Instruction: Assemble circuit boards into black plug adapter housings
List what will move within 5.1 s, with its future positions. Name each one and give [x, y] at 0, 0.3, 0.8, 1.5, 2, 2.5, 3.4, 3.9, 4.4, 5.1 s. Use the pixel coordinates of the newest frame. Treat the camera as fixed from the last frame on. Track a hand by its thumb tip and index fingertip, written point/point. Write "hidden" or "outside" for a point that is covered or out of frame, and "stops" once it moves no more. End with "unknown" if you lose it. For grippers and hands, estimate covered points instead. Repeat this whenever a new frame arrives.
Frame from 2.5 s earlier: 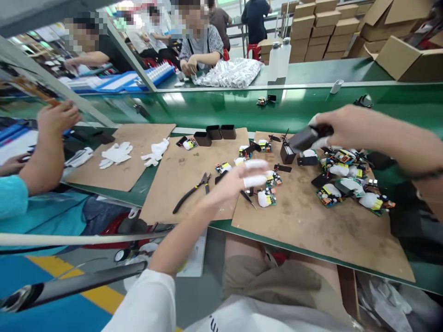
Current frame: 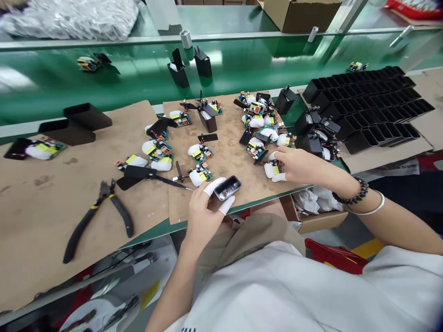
black adapter housing: [226, 189] [228, 188] [243, 187] [254, 180] [256, 188] [260, 190] [260, 190] [258, 187] [260, 183] [275, 179]
circuit board with white paste and plug cap: [273, 169] [274, 170] [274, 187] [279, 183] [275, 190] [275, 190] [276, 192] [273, 183] [271, 178] [288, 177]
circuit board with white paste and plug cap: [88, 64] [88, 64] [88, 64] [88, 64] [88, 64] [88, 64] [88, 64] [88, 64] [119, 125] [236, 160]
left hand: [230, 195]/[225, 179] [231, 195]/[226, 179] [253, 196]/[234, 165] [264, 204]/[239, 160] [254, 199]/[259, 171] [257, 200]/[265, 172] [256, 199]/[268, 171] [262, 199]/[264, 172] [143, 110]/[141, 104] [234, 172]/[239, 160]
right hand: [282, 170]/[274, 166] [274, 177]/[270, 176] [273, 198]/[266, 170] [269, 190]/[280, 165] [269, 206]/[277, 174] unknown

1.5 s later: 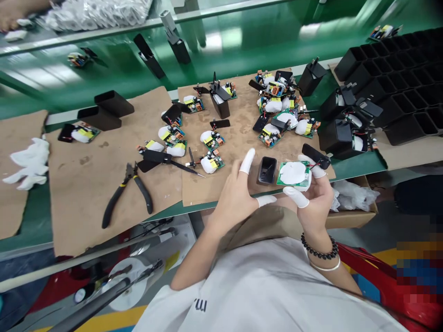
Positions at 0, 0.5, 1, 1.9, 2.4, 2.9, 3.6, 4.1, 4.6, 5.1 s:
black adapter housing: [267, 171] [268, 178] [272, 181] [271, 181] [270, 178] [273, 174] [290, 171] [286, 171] [281, 170] [275, 174]
circuit board with white paste and plug cap: [294, 175] [288, 182] [289, 183] [290, 185] [287, 175] [285, 170] [305, 170] [298, 171] [294, 169] [287, 173]
circuit board with white paste and plug cap: [78, 60] [78, 60] [78, 60] [78, 60] [78, 60] [133, 110] [248, 148] [244, 149] stops
circuit board with white paste and plug cap: [383, 33] [383, 33] [383, 33] [383, 33] [383, 33] [383, 33] [383, 33] [295, 46] [269, 80] [244, 112]
left hand: [276, 196]/[252, 149] [265, 190]/[271, 160] [267, 192]/[279, 162] [266, 190]/[282, 161] [273, 191]/[277, 162] [158, 95]/[156, 88] [245, 161]/[252, 149] [298, 63]/[300, 50] [273, 65]/[276, 49] [259, 178]/[260, 129]
right hand: [281, 182]/[297, 156] [280, 199]/[292, 165] unknown

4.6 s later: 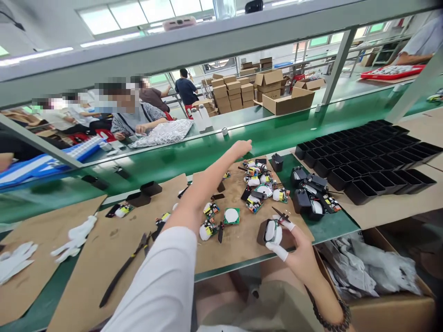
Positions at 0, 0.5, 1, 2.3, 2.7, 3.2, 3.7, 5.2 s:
black adapter housing: [265, 232] [257, 238] [248, 247] [251, 251] [253, 250] [248, 249] [233, 255] [239, 285]
circuit board with white paste and plug cap: [273, 231] [265, 236] [259, 247] [265, 258] [267, 255] [261, 252] [244, 257] [237, 277]
circuit board with white paste and plug cap: [248, 166] [234, 185] stops
left hand: [252, 156]/[252, 148] [240, 242]/[236, 203] [252, 261]/[254, 231] [254, 257]/[256, 234] [259, 258]/[258, 232] [255, 259]/[254, 232] [239, 263]/[238, 235] [239, 327]/[244, 261]
right hand: [267, 241]/[272, 219] [258, 248]/[264, 223] [255, 264]/[257, 235] [264, 274]/[262, 247] [269, 272]/[265, 241] [261, 271]/[262, 234] [245, 274]/[245, 238] [251, 284]/[250, 233]

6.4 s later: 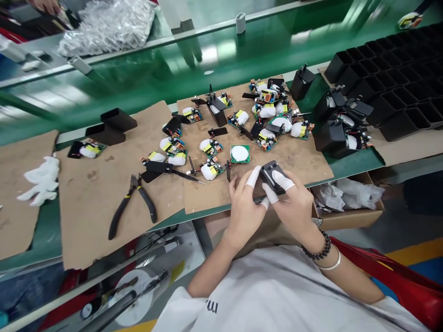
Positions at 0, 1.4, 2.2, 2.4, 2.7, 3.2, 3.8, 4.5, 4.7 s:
left hand: [261, 193]/[260, 167] [266, 177]/[279, 173] [260, 175]/[272, 169] [262, 172]/[272, 166] [263, 176]/[274, 169] [260, 176]/[271, 166] [262, 177]/[271, 167] [225, 196]/[225, 178] [225, 197]/[227, 185]
right hand: [269, 182]/[267, 170] [267, 187]/[268, 165] [267, 186]/[268, 166] [266, 186]/[267, 165] [269, 186]/[265, 165] [267, 187]/[265, 167] [267, 186]/[264, 168] [272, 187]/[263, 178] [281, 181]/[278, 168]

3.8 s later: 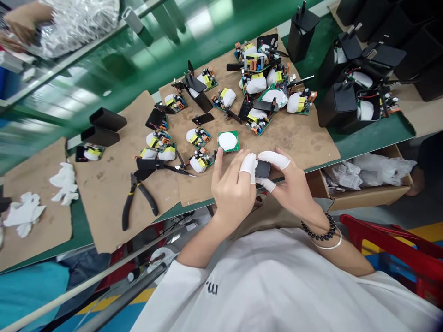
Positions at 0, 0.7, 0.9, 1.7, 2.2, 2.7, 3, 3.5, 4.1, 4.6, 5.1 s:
black adapter housing: [262, 170] [262, 169] [273, 161] [281, 157] [261, 177] [256, 181] [242, 182] [249, 178] [256, 170] [253, 124] [262, 5]
left hand: [248, 168]/[259, 155] [208, 192]/[206, 173] [213, 191]/[213, 178] [258, 182]/[243, 156] [271, 188]/[243, 159] [258, 202]/[239, 167] [214, 193]/[232, 172] [239, 193]/[232, 164] [250, 180]/[212, 158] [216, 180]/[197, 138] unknown
right hand: [260, 175]/[253, 157] [261, 178]/[246, 171] [271, 170]/[261, 158] [271, 167]/[266, 159] [265, 169]/[245, 178] unknown

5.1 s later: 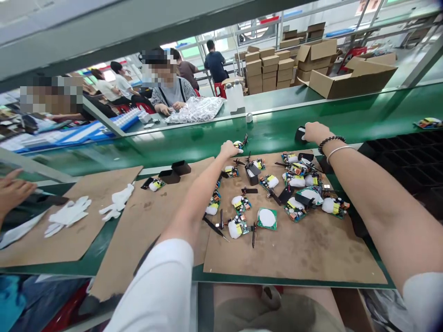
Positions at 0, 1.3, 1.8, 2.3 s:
black adapter housing: [302, 136] [271, 136] stops
black adapter housing: [170, 176] [170, 176] [207, 204] [264, 248]
right hand: [299, 137]/[305, 132] [305, 243]/[331, 241] unknown

